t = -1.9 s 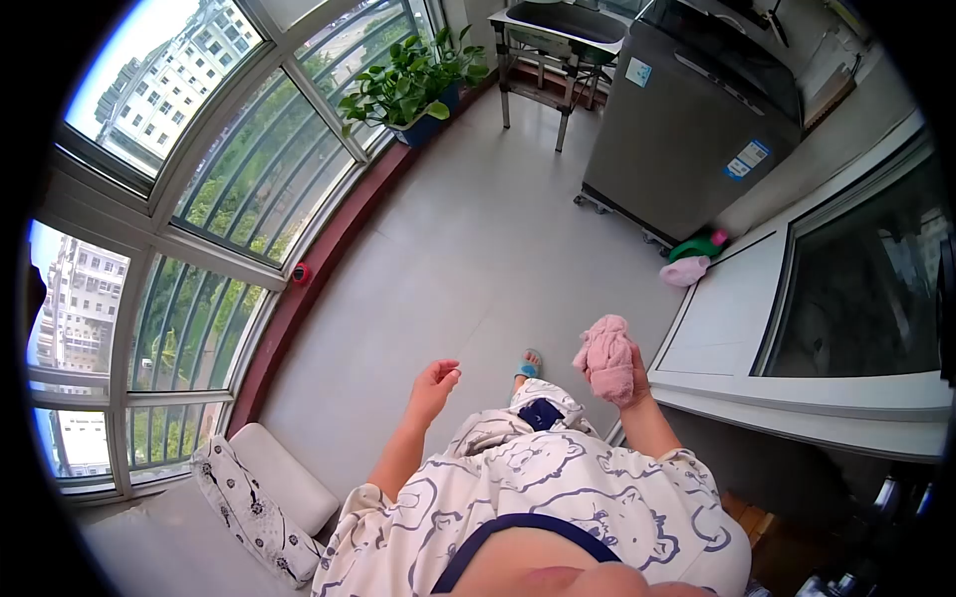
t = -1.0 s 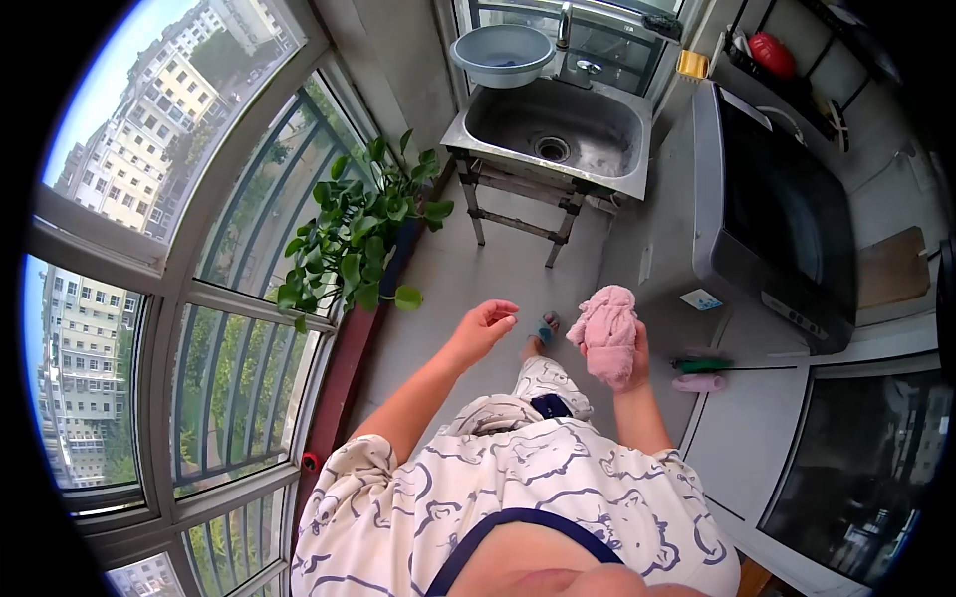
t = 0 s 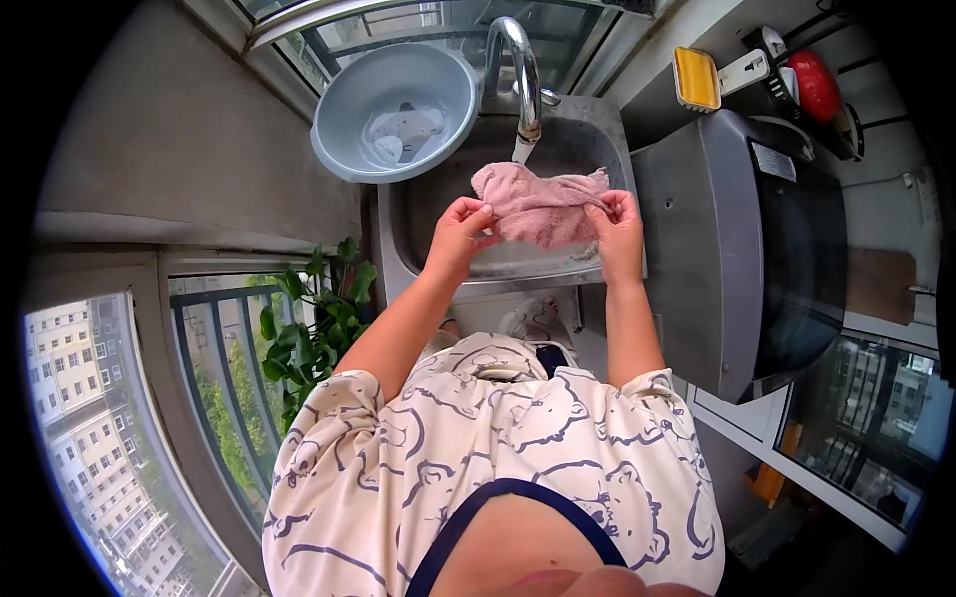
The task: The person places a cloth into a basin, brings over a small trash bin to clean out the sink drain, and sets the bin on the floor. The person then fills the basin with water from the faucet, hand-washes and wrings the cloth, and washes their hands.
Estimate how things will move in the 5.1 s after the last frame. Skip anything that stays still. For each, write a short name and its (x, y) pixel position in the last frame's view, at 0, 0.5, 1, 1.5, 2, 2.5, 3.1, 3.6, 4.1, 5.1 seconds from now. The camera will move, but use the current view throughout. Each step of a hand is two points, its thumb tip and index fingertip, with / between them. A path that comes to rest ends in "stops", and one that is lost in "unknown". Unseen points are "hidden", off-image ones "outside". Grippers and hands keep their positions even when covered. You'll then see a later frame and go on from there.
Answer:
pink cloth: (541, 204) (554, 177) (560, 182) (571, 203) (582, 202) (552, 223) (373, 98) (413, 118) (413, 118) hidden
left hand: (489, 203)/(486, 205) (485, 187)/(482, 189) (511, 183)/(505, 181) (533, 213)/(530, 208) (573, 256)/(540, 194) (514, 217)/(507, 193) (356, 102)/(341, 91) (368, 175)/(355, 166) (449, 249)/(445, 228) (672, 506)/(675, 503)
right hand: (588, 205)/(599, 196) (622, 173)/(631, 160) (630, 162)/(640, 155) (612, 183)/(627, 183) (641, 199)/(639, 195) (590, 229)/(591, 202) (583, 242)/(580, 227) (585, 221)/(583, 222) (597, 291)/(601, 269) (644, 561)/(643, 554)

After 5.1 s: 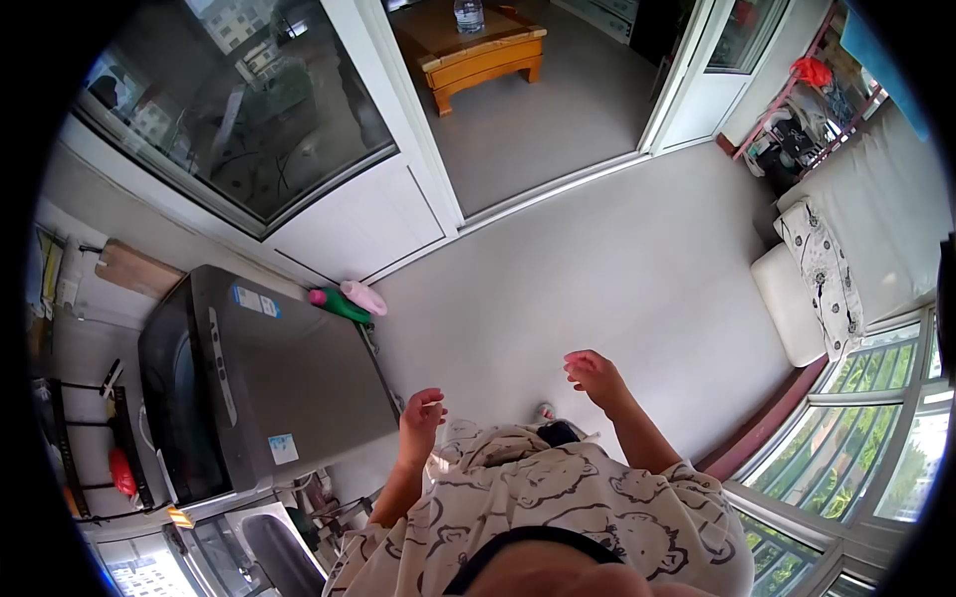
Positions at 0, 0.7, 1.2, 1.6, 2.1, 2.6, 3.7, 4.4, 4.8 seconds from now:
orange trash bin with yellow rim: hidden (504, 17) (504, 17) (504, 17) (504, 17) (504, 17) (505, 14) outside outside
left hand: (436, 403)/(437, 392) (532, 112)/(535, 107) (569, 49)/(568, 48) (569, 20)/(568, 22) outside (536, 1)/(535, 4) (511, 20)/(510, 23) outside (591, 6)/(593, 8)
right hand: (570, 363)/(567, 357) (632, 162)/(630, 163) (617, 47)/(615, 47) (591, 14)/(589, 16) outside outside outside outside outside

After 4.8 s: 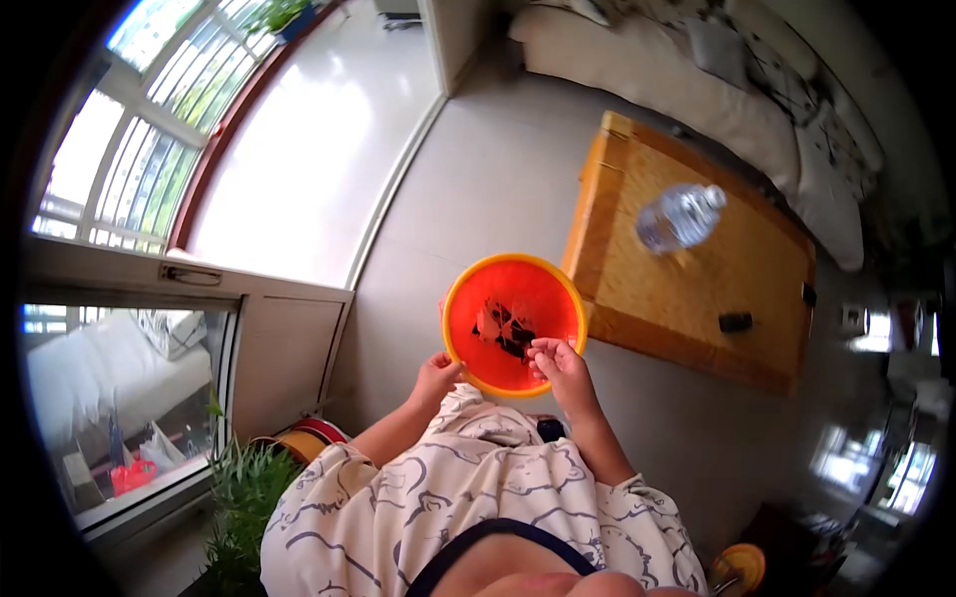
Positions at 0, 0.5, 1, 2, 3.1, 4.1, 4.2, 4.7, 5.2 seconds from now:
orange trash bin with yellow rim: (514, 324) (352, 134) (306, 52) outside outside stops
left hand: (463, 358)/(459, 358) (336, 189)/(336, 193) (294, 94)/(294, 97) (283, 5)/(282, 8) outside outside stops
right hand: (538, 353)/(534, 343) (381, 136)/(380, 135) (316, 44)/(319, 48) outside outside outside outside outside outside

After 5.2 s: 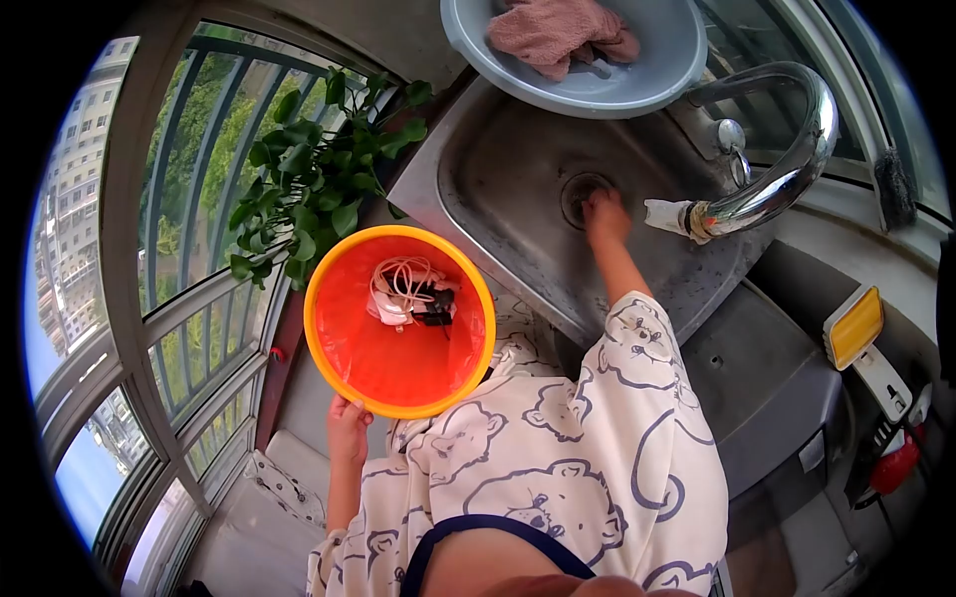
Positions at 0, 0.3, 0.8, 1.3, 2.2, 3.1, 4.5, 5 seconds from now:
right hand: (589, 200)/(593, 196) (519, 193)/(523, 185) (525, 187)/(530, 183) (594, 210)/(587, 190) (583, 208)/(580, 195) (582, 218)/(582, 215) unknown

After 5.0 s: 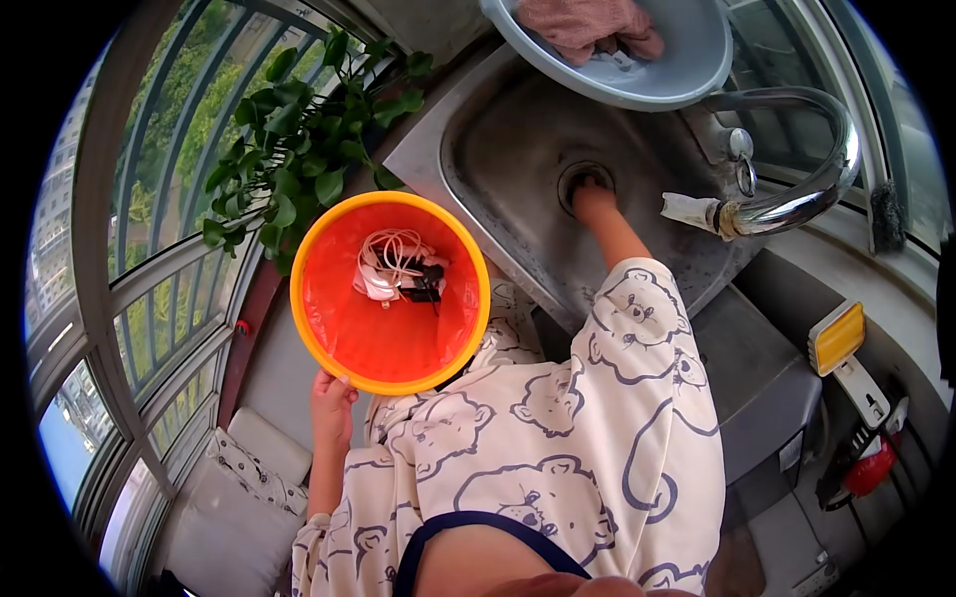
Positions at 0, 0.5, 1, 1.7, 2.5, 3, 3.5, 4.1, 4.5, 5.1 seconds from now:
orange trash bin with yellow rim: (390, 293) (390, 289) (389, 290) (390, 289) (389, 288) (385, 288) (328, 339) (313, 377) (304, 333) (299, 327)
left hand: (344, 371)/(343, 359) (346, 369)/(343, 356) (345, 369)/(343, 356) (344, 367)/(342, 356) (344, 368)/(342, 354) (345, 361)/(344, 353) (324, 391)/(325, 385) (334, 403)/(336, 402) (323, 349)/(325, 348) (336, 342)/(345, 340)
right hand: (580, 199)/(581, 191) (594, 195)/(585, 191) (581, 193)/(575, 193) (586, 194)/(583, 190) (588, 193)/(590, 190) (497, 248)/(502, 244) (377, 336)/(381, 331) (327, 390)/(315, 375) (315, 330)/(314, 331) (370, 334)/(361, 331)

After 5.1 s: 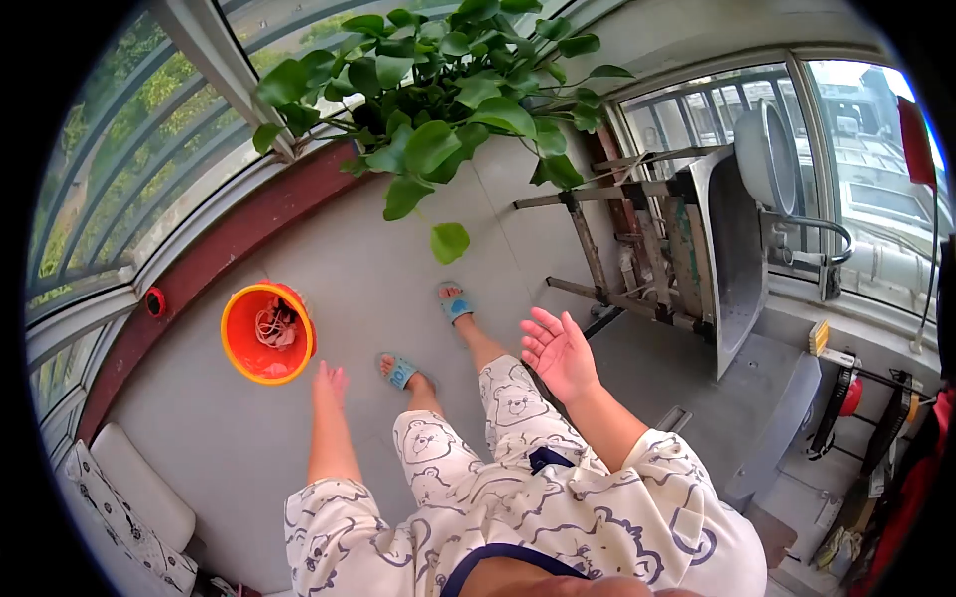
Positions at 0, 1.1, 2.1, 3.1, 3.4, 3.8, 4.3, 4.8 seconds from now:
pink cloth: (692, 140) (692, 140) (692, 140) (703, 252) (685, 254) (661, 255) stops
blue-gray plastic basin: (765, 157) (765, 157) (727, 233) (692, 244) stops
left hand: (327, 365)/(329, 367) (738, 178)/(719, 177) (703, 203)/(692, 197) (701, 201)/(696, 195) (700, 224)/(698, 221) (691, 226)/(692, 220) (692, 234)/(686, 225) (692, 228)/(684, 223)
right hand: (568, 310)/(537, 310) (773, 228)/(786, 222) (773, 220)/(778, 221) (741, 269)/(743, 271) (712, 275)/(714, 271) (685, 279)/(684, 277) stops

